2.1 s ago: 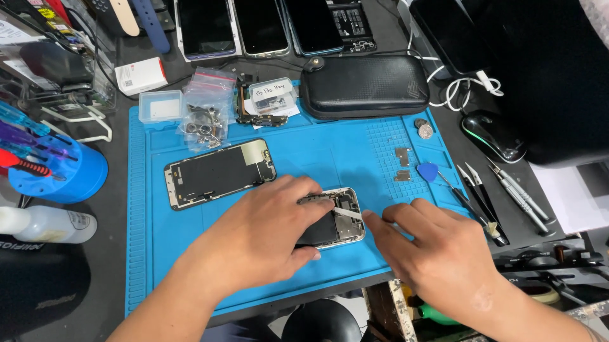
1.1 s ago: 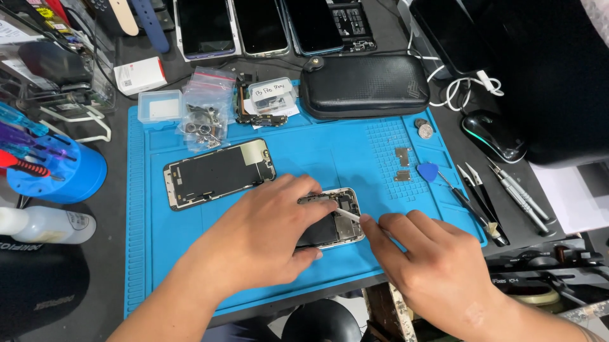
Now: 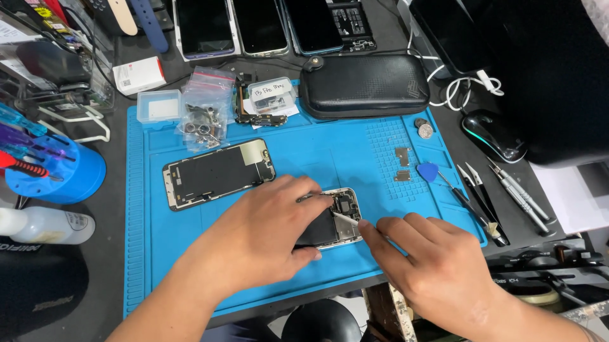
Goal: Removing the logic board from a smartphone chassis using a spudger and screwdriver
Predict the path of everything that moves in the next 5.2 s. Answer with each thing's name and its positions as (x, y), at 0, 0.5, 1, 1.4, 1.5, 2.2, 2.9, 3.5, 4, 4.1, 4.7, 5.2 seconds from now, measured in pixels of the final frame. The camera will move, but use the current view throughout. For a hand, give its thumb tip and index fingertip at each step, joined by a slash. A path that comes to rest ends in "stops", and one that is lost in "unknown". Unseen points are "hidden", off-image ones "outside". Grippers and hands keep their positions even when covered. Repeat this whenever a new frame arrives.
opened white smartphone chassis: (313, 221) (314, 221) (316, 204) (342, 186) (357, 182) (334, 221) (336, 218) (338, 214) (338, 205) stops
white plastic spudger: (376, 229) (394, 199) (394, 182) (401, 172) (403, 169) (417, 149) (436, 201) stops
black tweezers with silver tips: (481, 199) (481, 199) (481, 199) (481, 199) (481, 199) (482, 193) (482, 191) (351, 260) (338, 254) (338, 253) (341, 248) (349, 254)
left hand: (315, 259)/(325, 206) (306, 259)/(327, 195) (333, 234)/(306, 165) (356, 221)/(311, 122) (342, 205)/(313, 116) (286, 257)/(274, 223) (293, 273)/(291, 212) (306, 271)/(282, 228) (317, 264)/(291, 218) (318, 263)/(291, 218) (317, 264)/(292, 219) (313, 266)/(292, 221)
right hand: (379, 236)/(365, 228) (403, 202)/(384, 184) (369, 212)/(375, 188) (369, 183)/(357, 203) (389, 159)/(387, 193) (428, 172)/(405, 162) (490, 193)/(490, 189) (364, 269)/(359, 239) (351, 262)/(345, 234) (350, 259)/(346, 231) (353, 256)/(349, 228) (363, 268)/(357, 244)

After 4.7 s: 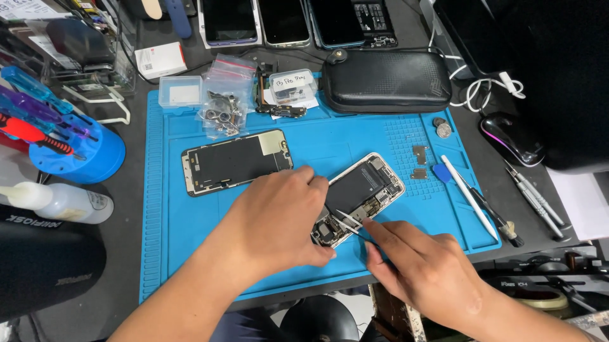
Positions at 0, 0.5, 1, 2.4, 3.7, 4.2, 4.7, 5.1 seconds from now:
black tweezers with silver tips: (368, 238) (375, 246) (369, 249) (381, 249) (423, 211) (452, 193) (497, 196) (502, 197)
left hand: (330, 257)/(307, 211) (327, 259)/(307, 213) (328, 258)/(306, 215) (326, 262)/(322, 210) (303, 245)/(318, 192) (302, 248)/(319, 192) (302, 251)/(316, 189) (315, 207)/(307, 142)
right hand: (368, 251)/(365, 222) (379, 263)/(373, 239) (371, 267)/(362, 242) (383, 264)/(377, 243) (416, 222)/(411, 206) (440, 206)/(441, 183) (497, 202)/(502, 190) (471, 190)/(483, 176)

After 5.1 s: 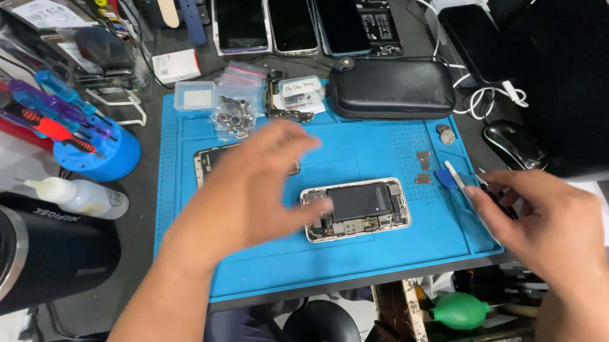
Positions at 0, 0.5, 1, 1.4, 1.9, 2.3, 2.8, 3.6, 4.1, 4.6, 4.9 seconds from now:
red and black precision screwdriver: (63, 134) (56, 131) (54, 103) (353, 208) (429, 201) (414, 208) (412, 210) stops
left hand: (322, 206)/(315, 143) (123, 100)/(19, 70) (83, 111)/(57, 97) (364, 211)/(377, 158) (322, 262)/(330, 174) (314, 251)/(329, 184) (314, 251)/(330, 184) (314, 251)/(328, 184) (315, 251)/(331, 185) stops
right hand: (474, 194)/(486, 180) (463, 200)/(473, 188) (467, 198)/(476, 190) (394, 260)/(403, 200) (423, 218)/(470, 166) (412, 223)/(446, 184) (408, 225)/(440, 191) (406, 221)/(430, 195) (417, 216)/(430, 189) (424, 212)/(430, 188) (421, 220)/(430, 192)

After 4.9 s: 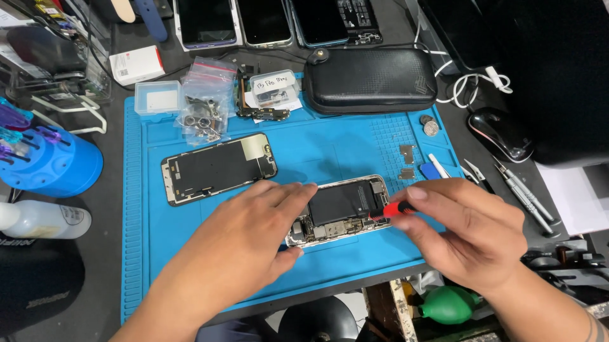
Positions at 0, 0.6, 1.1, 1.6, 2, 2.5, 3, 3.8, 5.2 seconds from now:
right hand: (402, 220)/(410, 191) (409, 214)/(410, 194) (412, 214)/(410, 196) (407, 218)/(411, 194) (409, 215)/(413, 194) (406, 211)/(419, 184) (408, 212)/(423, 189) (396, 218)/(422, 180) (382, 224)/(422, 184)

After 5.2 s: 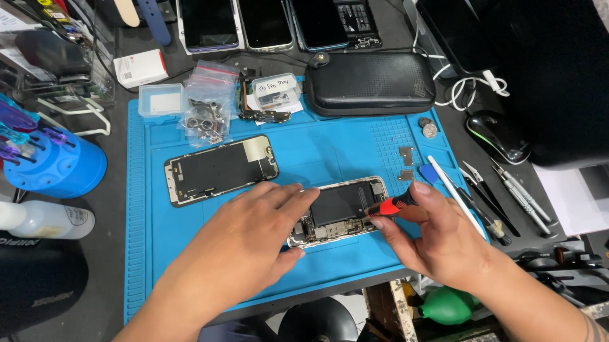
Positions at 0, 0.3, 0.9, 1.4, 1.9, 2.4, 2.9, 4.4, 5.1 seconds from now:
red and black precision screwdriver: (386, 207) (389, 206) (401, 209) (392, 211) (391, 212) (391, 211) (389, 215) (418, 228) (403, 234)
left hand: (299, 255)/(315, 191) (298, 256)/(314, 191) (296, 256)/(314, 192) (295, 255)/(314, 193) (296, 256)/(314, 192) (315, 267)/(338, 235) (314, 272)/(338, 235) (308, 248)/(339, 229) (311, 247)/(341, 228)
right hand: (382, 224)/(420, 185) (382, 226)/(417, 186) (408, 218)/(441, 193) (399, 224)/(423, 197) (397, 226)/(420, 200) (395, 228)/(420, 200) (401, 228)/(420, 206) (427, 249)/(399, 214) (404, 245)/(386, 216)

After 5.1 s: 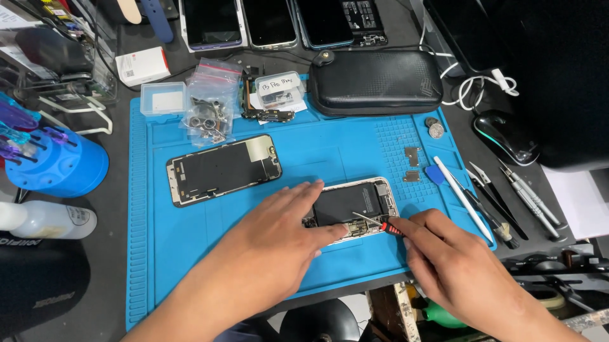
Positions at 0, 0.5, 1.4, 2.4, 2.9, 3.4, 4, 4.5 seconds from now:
red and black precision screwdriver: (409, 237) (419, 236) (445, 205) (504, 183) (504, 183) hidden hidden (497, 172)
left hand: (314, 248)/(345, 228) (331, 252)/(343, 233) (344, 228)/(342, 237) (333, 231)/(340, 236) (315, 201)/(332, 210) (319, 206)/(326, 167) (315, 207)/(326, 179) (315, 252)/(326, 183)
right hand: (409, 247)/(391, 217) (415, 243)/(394, 215) (456, 218)/(441, 201) (374, 256)/(348, 235) (331, 198)/(328, 195) (386, 154)/(385, 150) (399, 145)/(394, 145) (482, 171)/(481, 155)

